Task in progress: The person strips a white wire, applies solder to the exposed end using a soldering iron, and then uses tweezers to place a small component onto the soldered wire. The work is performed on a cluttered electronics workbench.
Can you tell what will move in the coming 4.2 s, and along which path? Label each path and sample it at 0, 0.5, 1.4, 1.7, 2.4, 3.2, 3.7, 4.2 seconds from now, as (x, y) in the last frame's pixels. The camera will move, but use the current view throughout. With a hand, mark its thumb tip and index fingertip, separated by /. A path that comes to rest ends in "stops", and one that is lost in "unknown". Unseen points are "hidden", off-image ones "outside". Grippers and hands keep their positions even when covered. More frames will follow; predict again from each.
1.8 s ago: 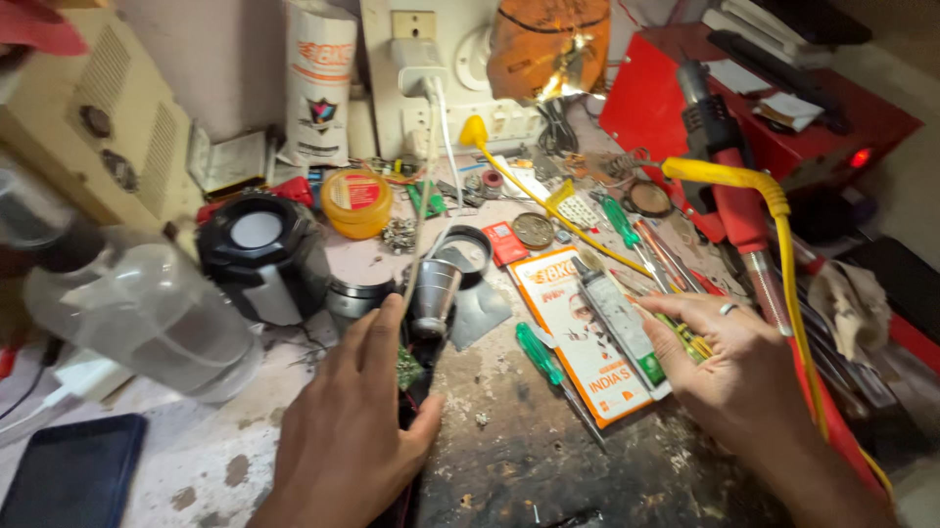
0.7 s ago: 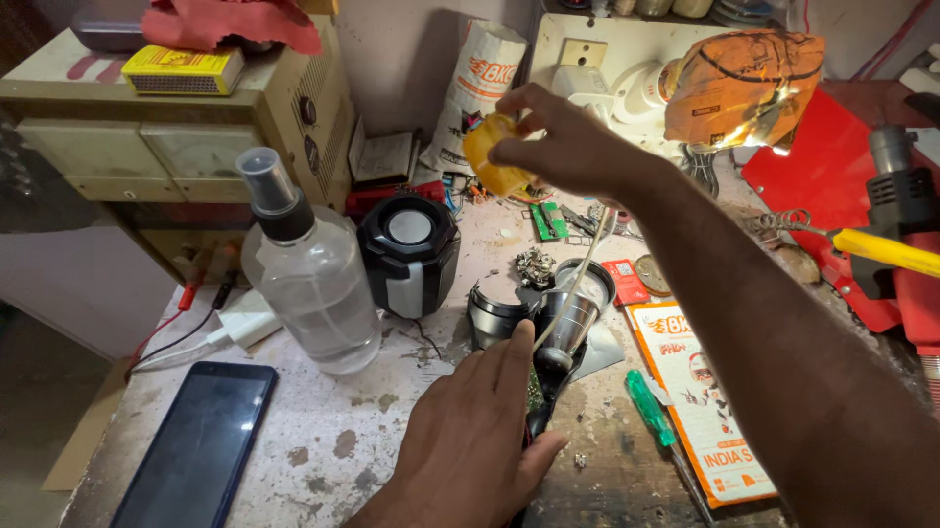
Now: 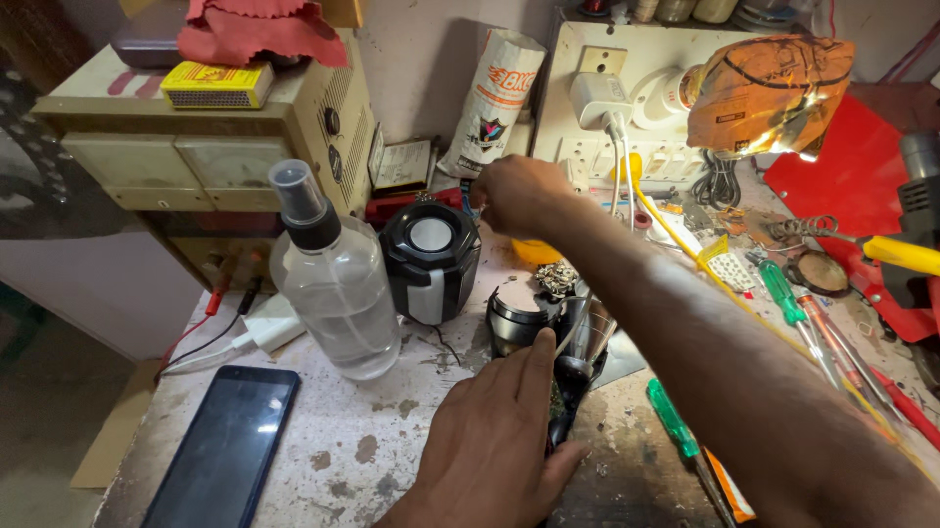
short thin white wire: hidden hidden hidden hidden (560, 139) (561, 354) (569, 380) (557, 357)
light blue cylindrical battery: hidden hidden hidden (479, 233) (490, 227) (497, 250) stops
left hand: (577, 453)/(541, 328) (581, 447)/(539, 331) (584, 445)/(543, 337) (573, 398)/(535, 329) (540, 375)/(525, 318) (552, 389)/(540, 364) (559, 400)/(552, 390) (538, 371)/(533, 365)
right hand: (495, 218)/(481, 206) (508, 237)/(502, 229) (484, 218)/(482, 212) (517, 210)/(526, 202) (588, 120)/(599, 113) (600, 346)/(587, 332) (590, 365)/(588, 366) (913, 429)/(917, 401)

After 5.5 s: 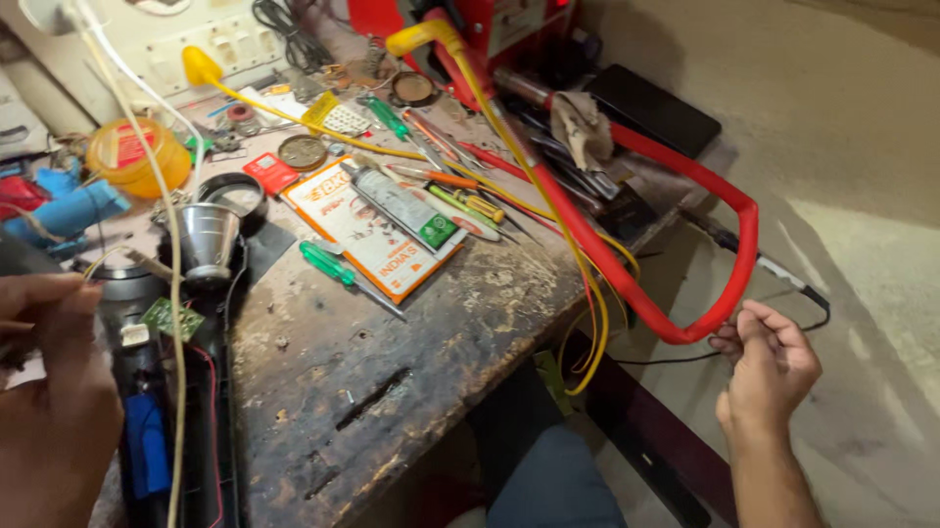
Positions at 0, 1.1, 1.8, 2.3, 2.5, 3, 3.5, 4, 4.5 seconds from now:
green-handled wire stripper: hidden (725, 320) (275, 228) (154, 269) (146, 284) (87, 214) (194, 305) (197, 312) (223, 312)
short thin white wire: (94, 268) (109, 311) (140, 353) (53, 333) (46, 318) outside (51, 331) (56, 348) (65, 360)
left hand: (83, 310)/(82, 319) (87, 340)/(58, 346) (127, 371)/(126, 374) (62, 350)/(66, 350) (53, 342)/(67, 345) outside/(6, 325) (39, 350)/(61, 305) (58, 373)/(44, 324) (76, 385)/(83, 308)
right hand: (750, 317)/(749, 308) (761, 314)/(780, 300) (352, 237)/(353, 218) (216, 311)/(141, 252) (179, 347)/(120, 273) (104, 312)/(21, 186) (217, 353)/(156, 271) (234, 349)/(155, 287) (258, 352)/(187, 276)

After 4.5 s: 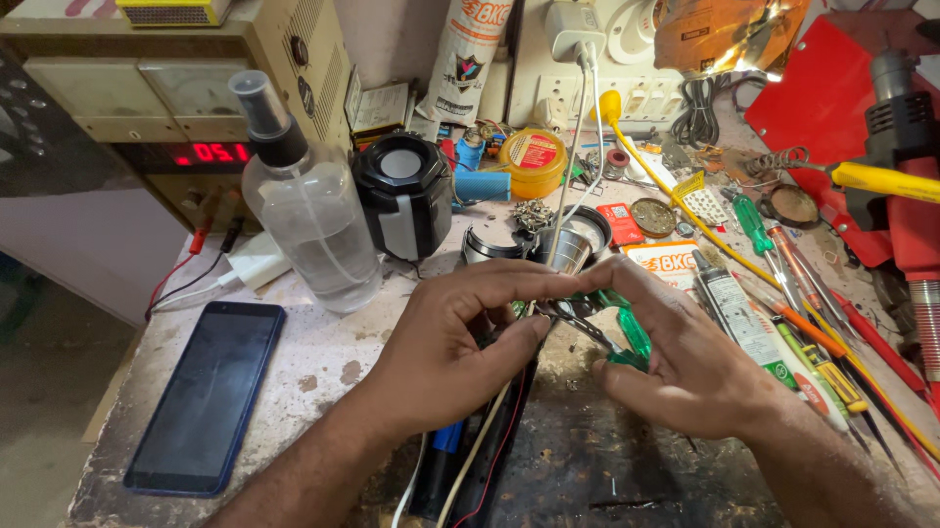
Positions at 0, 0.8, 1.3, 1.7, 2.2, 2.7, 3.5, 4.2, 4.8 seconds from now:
green-handled wire stripper: (599, 320) (663, 272) (719, 239) (687, 265) (617, 290) (609, 296) (634, 280) (614, 293) (729, 259)
short thin white wire: (540, 308) hidden hidden (589, 227) (570, 261) (570, 278) (578, 271) (571, 263) (582, 287)
left hand: (535, 330)/(576, 279) (529, 204)/(544, 121) (514, 10)/(524, 5) (580, 222)/(573, 206) (554, 264)/(552, 228) (564, 287)/(557, 218) (569, 279)/(569, 223) (557, 266)/(562, 264) (578, 290)/(580, 293)
right hand: (612, 372)/(584, 273) (649, 307)/(649, 231) (690, 276)/(709, 204) (665, 300)/(673, 227) (618, 331)/(616, 251) (612, 341)/(607, 262) (622, 322)/(612, 260) (611, 344)/(610, 258) (671, 289)/(741, 239)

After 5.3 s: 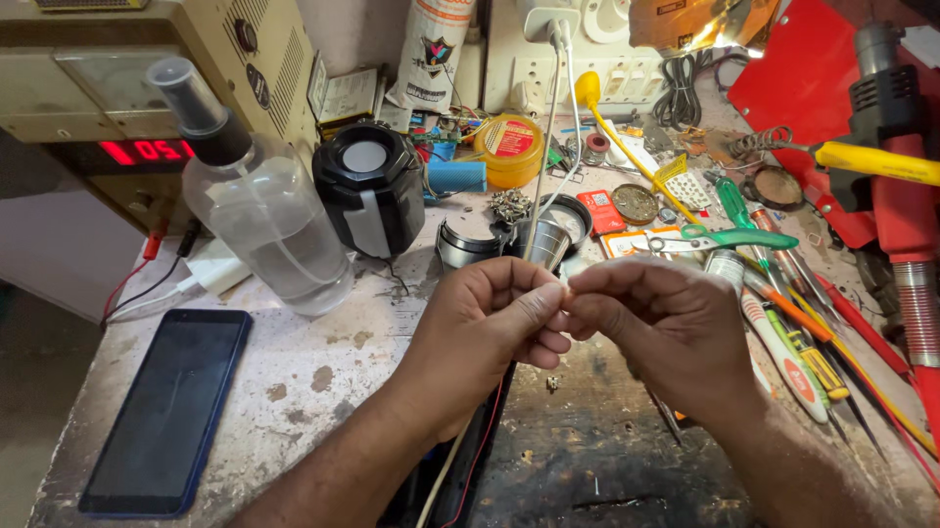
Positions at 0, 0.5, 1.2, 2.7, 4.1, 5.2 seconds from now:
short thin white wire: (567, 293) (569, 298) (580, 284) (573, 298) (578, 301) (584, 301)
left hand: (554, 286)/(561, 301) (551, 285)/(558, 297) (569, 294)/(556, 275) (556, 295)/(551, 306) (566, 301)/(557, 308) (572, 307)/(562, 302)
right hand: (585, 309)/(576, 288) (622, 265)/(609, 270) (593, 291)/(591, 280) (599, 293)/(595, 286) (592, 300)/(592, 303) (593, 291)/(592, 289)

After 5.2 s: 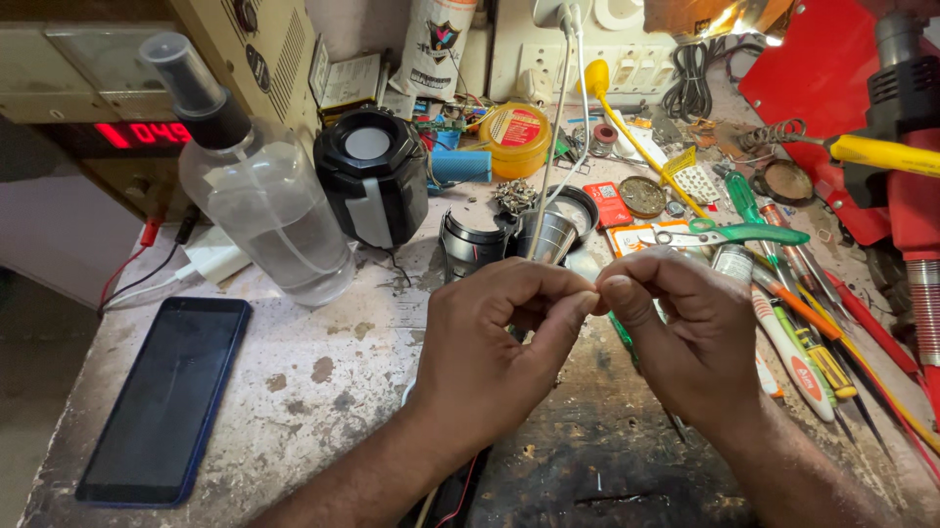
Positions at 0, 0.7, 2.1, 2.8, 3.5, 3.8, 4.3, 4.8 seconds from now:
left hand: (586, 299)/(575, 295) (560, 264)/(586, 307) (581, 300)/(581, 297) (583, 307)/(581, 302) (576, 293)/(575, 294) (582, 307)/(584, 300) stops
right hand: (607, 283)/(605, 282) (616, 281)/(612, 287) (632, 276)/(598, 293) (610, 288)/(608, 289) (611, 300)/(622, 264) (606, 292)/(611, 284) (620, 275)/(608, 302) (609, 294)/(610, 278)

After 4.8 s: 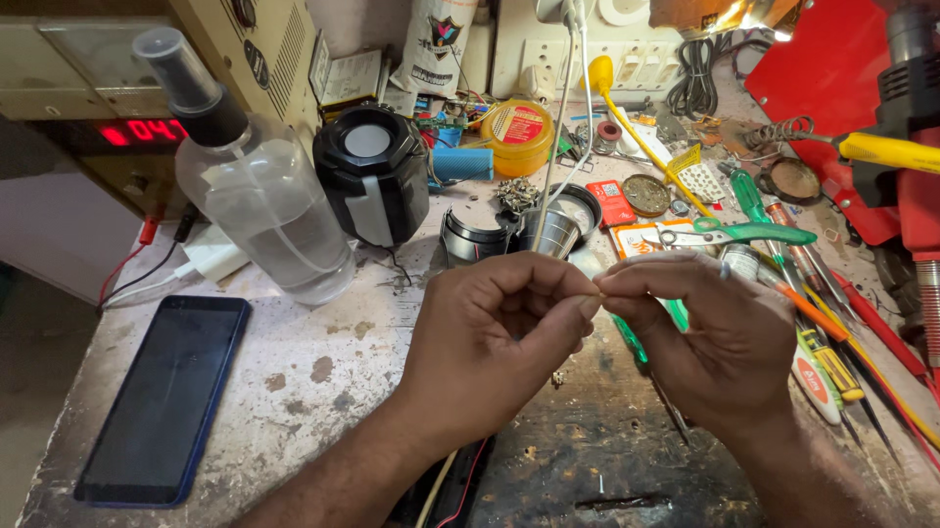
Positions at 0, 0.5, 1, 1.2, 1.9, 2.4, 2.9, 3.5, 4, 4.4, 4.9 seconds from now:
short thin white wire: (601, 296) (601, 292) (605, 296) (608, 296) (606, 295) (610, 300) (604, 301) (599, 305) (582, 297) (586, 282) (588, 293)
left hand: (588, 310)/(589, 302) (585, 305)/(583, 295) (591, 308)/(590, 294) (593, 313)/(595, 292) (595, 306)/(597, 295) (585, 309)/(594, 298) (584, 314)/(591, 293) (583, 302)/(597, 304) (562, 288)/(584, 302) (567, 278)/(581, 303) (569, 288)/(581, 305)
right hand: (611, 295)/(613, 279) (621, 299)/(627, 276) (621, 301)/(630, 287) (626, 301)/(634, 286) (621, 299)/(630, 287) (628, 301)/(614, 281) (620, 318)/(619, 296) (617, 316)/(616, 290) (607, 308)/(606, 287) stops

